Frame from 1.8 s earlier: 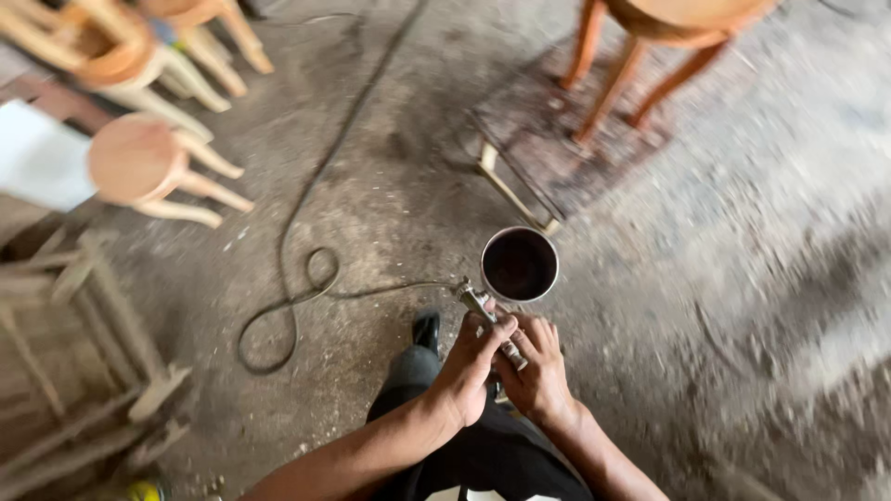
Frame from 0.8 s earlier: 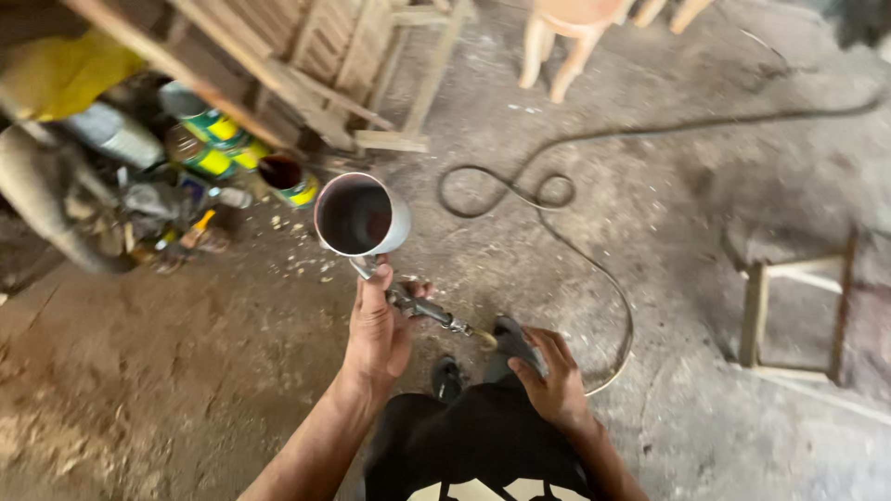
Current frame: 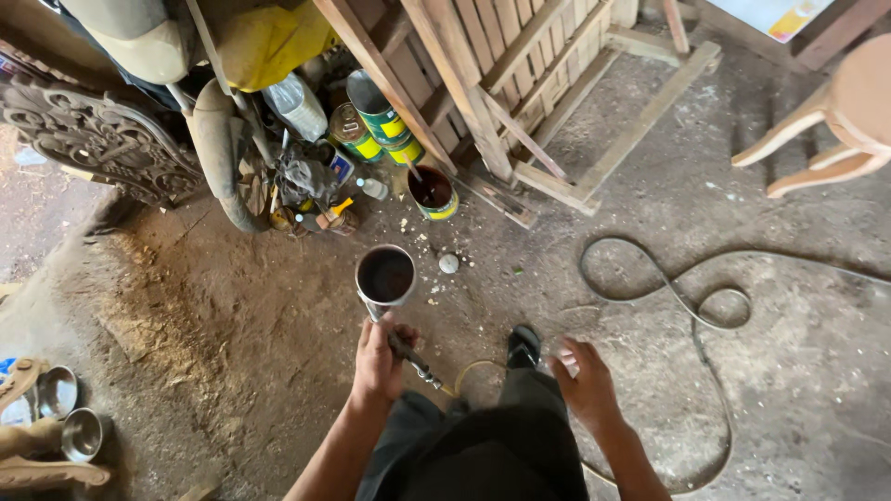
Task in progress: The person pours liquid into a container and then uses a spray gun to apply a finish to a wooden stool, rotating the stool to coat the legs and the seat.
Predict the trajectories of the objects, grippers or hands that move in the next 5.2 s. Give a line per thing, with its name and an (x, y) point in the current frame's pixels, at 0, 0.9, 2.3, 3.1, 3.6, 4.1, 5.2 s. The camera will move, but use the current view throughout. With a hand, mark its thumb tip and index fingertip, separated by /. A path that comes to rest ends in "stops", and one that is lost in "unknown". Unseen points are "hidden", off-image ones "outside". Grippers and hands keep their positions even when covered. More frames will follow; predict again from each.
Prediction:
metal spray gun with cup: (384, 310) (385, 277) (390, 221) (386, 216) (394, 221) stops
long yellowish air hose: (713, 373) (713, 373) (408, 323) (437, 347) stops
open green and yellow can of brown stain: (433, 193) (433, 193) (433, 193) (433, 193) (433, 193) (433, 193) (435, 217)
wooden stirring stick: (415, 171) (415, 171) (415, 171) (408, 197) (405, 210) (412, 213) (388, 229)
left hand: (387, 314)/(391, 311) (383, 278)/(388, 277) (382, 222)/(394, 228) (385, 222)/(389, 225) (391, 225)/(394, 228) stops
right hand: (552, 360)/(559, 337) (417, 318)/(425, 311) (403, 266)/(394, 272) (443, 182)/(447, 179) (464, 215)/(469, 214) (470, 216)/(471, 213) (449, 235)/(455, 222)

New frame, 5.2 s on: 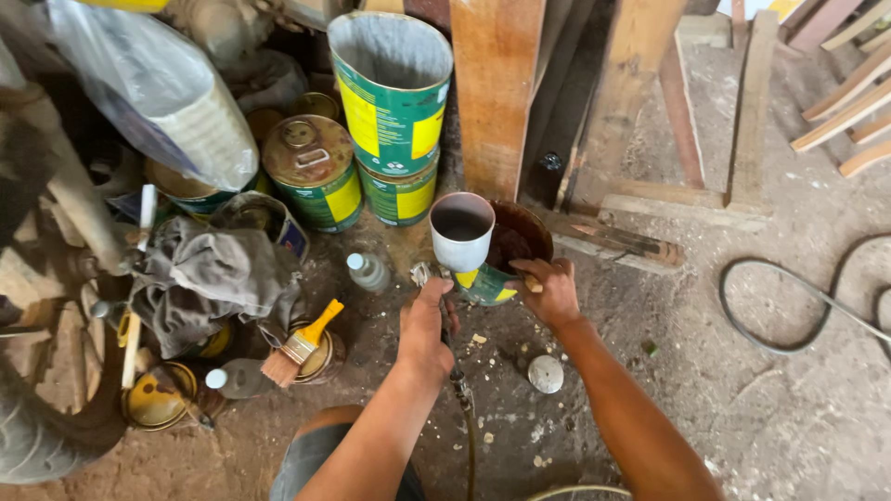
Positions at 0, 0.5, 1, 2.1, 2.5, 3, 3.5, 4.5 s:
metal spray gun with cup: (444, 277) (457, 277) (501, 291) (509, 302) (511, 301) (512, 301) (510, 303) (455, 301)
open green and yellow can of brown stain: (511, 255) (575, 287) (655, 317) (661, 296) (659, 299) (666, 307) (660, 312) (541, 305)
wooden stirring stick: (530, 281) (612, 321) (707, 370) (714, 336) (710, 336) (717, 343) (709, 343) (575, 339)
left hand: (444, 283)/(443, 290) (454, 284)/(454, 291) (500, 314)/(494, 308) (504, 322)/(497, 311) (506, 320)/(499, 311) (510, 327)/(503, 316) (507, 323)/(501, 313) (455, 313)/(454, 315)
right hand: (505, 286)/(513, 263) (586, 323)/(600, 312) (689, 381)/(698, 348) (776, 398)/(723, 324) (775, 401)/(719, 323) (775, 406)/(732, 332) (767, 403)/(723, 331) (562, 338)/(573, 321)

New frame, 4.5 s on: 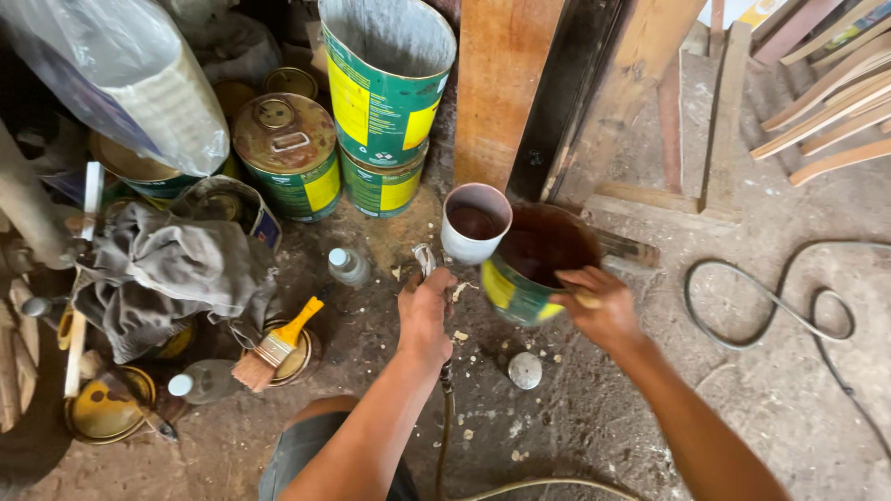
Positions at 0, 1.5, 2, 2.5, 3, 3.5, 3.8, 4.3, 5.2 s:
metal spray gun with cup: (447, 264) (506, 270) (563, 258) outside hidden hidden hidden hidden hidden
open green and yellow can of brown stain: (539, 264) (493, 195) (493, 195) (493, 195) (493, 195) hidden hidden hidden hidden
wooden stirring stick: (582, 296) (454, 106) (454, 106) (454, 106) hidden hidden hidden hidden hidden
round metal cup lid: (525, 370) (515, 359) (659, 223) outside hidden hidden hidden hidden hidden
left hand: (447, 276)/(445, 278) (504, 286)/(495, 287) (563, 282)/(561, 272) outside unknown
right hand: (552, 298)/(563, 281) (501, 363)/(532, 339) (650, 244)/(671, 181) unknown

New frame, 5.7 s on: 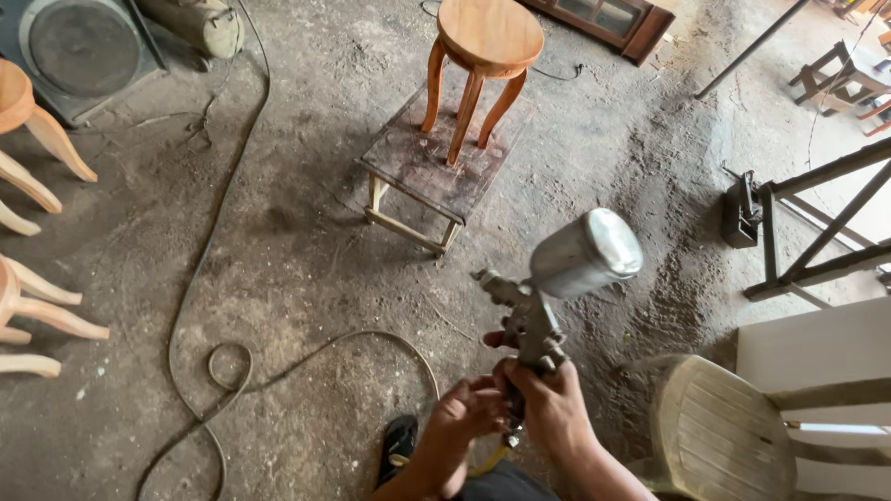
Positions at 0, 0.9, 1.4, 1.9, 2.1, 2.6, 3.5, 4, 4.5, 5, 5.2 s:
metal spray gun with cup: (540, 309) (645, 179) (667, 121) outside (647, 70) (520, 163) (487, 195) (471, 208) (482, 179) (533, 144) (560, 134)
long yellowish air hose: (484, 463) (526, 356) (539, 305) (484, 309) (452, 330) (432, 324) (451, 330) (442, 345) (431, 332) (429, 327) (433, 316)
round metal cup lid: (614, 242) (720, 128) (742, 63) (725, 18) (717, 0) (539, 128) (488, 175) (472, 187) (493, 161) (560, 121) (595, 111)
left hand: (496, 402)/(502, 386) (575, 271)/(577, 273) (607, 205)/(611, 208) (454, 296)/(451, 298) (392, 298)/(385, 306) (400, 237)/(396, 235) (441, 246)/(436, 249) (433, 256)/(430, 257) (427, 242)/(423, 240) (424, 243)/(418, 237) (444, 232)/(438, 222)
right hand: (509, 367)/(494, 344) (650, 205)/(602, 208) (678, 144)/(636, 145) outside/(704, 14) (653, 82)/(628, 92) (519, 183)/(521, 189) (486, 213)/(496, 203) (470, 223)/(481, 223) (479, 198)/(489, 198) (534, 163)/(530, 173) (559, 151)/(553, 164)

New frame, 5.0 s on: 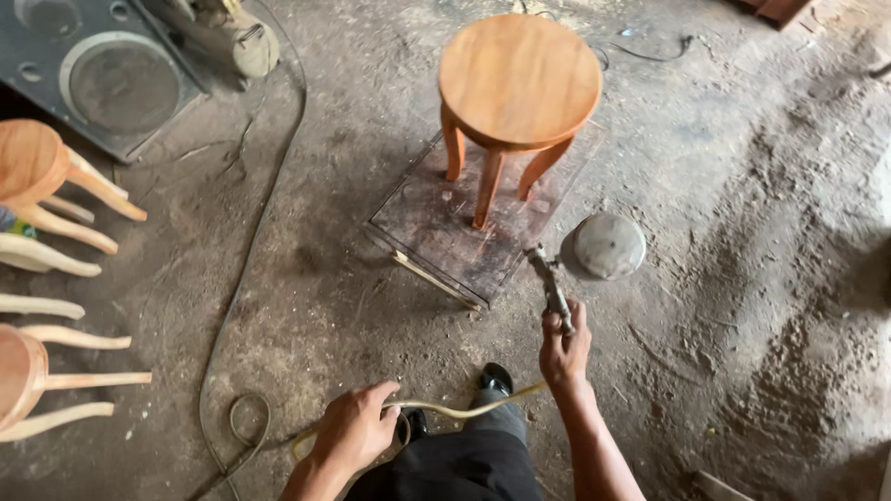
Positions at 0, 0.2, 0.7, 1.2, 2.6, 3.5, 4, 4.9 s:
metal spray gun with cup: (562, 273) (611, 252) (582, 243) (636, 196) (571, 227) (569, 214) (542, 237) (580, 241)
long yellowish air hose: (439, 409) (459, 403) (518, 385) (540, 362) (550, 358) (527, 360) (524, 361) (539, 346)
round metal cup lid: (608, 245) (671, 227) (606, 199) (678, 142) (581, 180) (591, 175) (556, 202) (592, 217)
left hand: (394, 410)/(392, 390) (418, 405)/(414, 382) (485, 378)/(477, 352) (507, 368)/(495, 346) (523, 355)/(511, 339) (498, 353)/(487, 338) (500, 359)/(491, 347) (510, 356)/(511, 346)
right hand: (555, 315)/(557, 306) (601, 287)/(595, 289) (593, 282)/(579, 274) (648, 227)/(633, 237) (588, 254)/(581, 257) (576, 227)/(562, 245) (540, 247)/(534, 266) (577, 266)/(586, 259)

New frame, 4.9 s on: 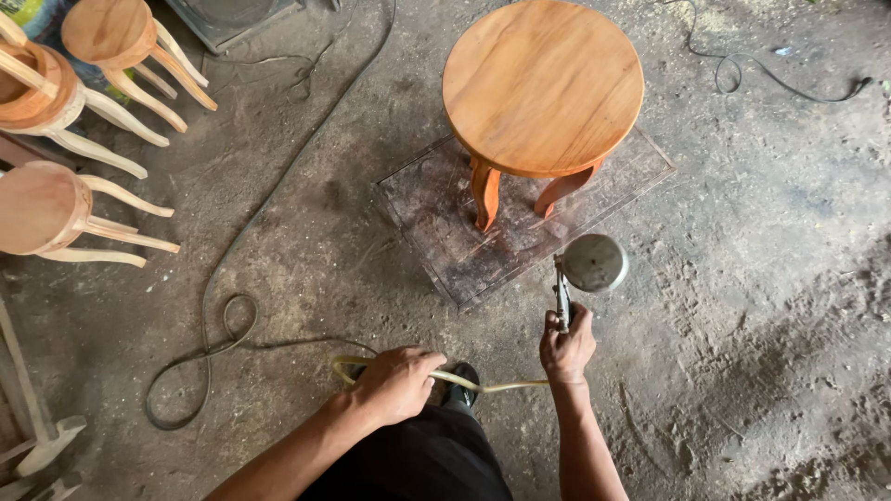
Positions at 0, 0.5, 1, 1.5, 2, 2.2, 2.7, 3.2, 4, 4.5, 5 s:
metal spray gun with cup: (569, 284) (540, 279) (618, 279) (630, 271) (592, 247) (550, 274) (632, 284) (683, 250) (815, 101) (655, 142) (666, 93)
long yellowish air hose: (462, 381) (467, 384) (462, 368) (463, 385) (443, 376) (435, 379) (454, 271) (590, 346) (572, 364) (656, 300) (678, 270)
round metal cup lid: (594, 262) (551, 246) (682, 283) (692, 236) (657, 186) (600, 207) (699, 243) (689, 203) outside (658, 76) (665, 22)
left hand: (426, 380)/(435, 368) (435, 376)/(436, 368) (418, 360)/(417, 352) (419, 367)/(421, 347) (395, 351)/(399, 328) (393, 347)/(401, 321) (595, 352)/(625, 330) (750, 311)/(756, 298) (511, 389)/(506, 393) (628, 318)/(609, 325) (660, 292)/(644, 297)
right hand: (552, 310)/(571, 305) (529, 301)/(546, 302) (598, 326)/(601, 311) (622, 315)/(601, 308) (590, 292)/(591, 296) (548, 321)/(558, 322) (620, 347)/(615, 320) (701, 321)/(688, 295) (839, 135)/(772, 159) (700, 174)/(656, 176) (709, 114)/(666, 128)

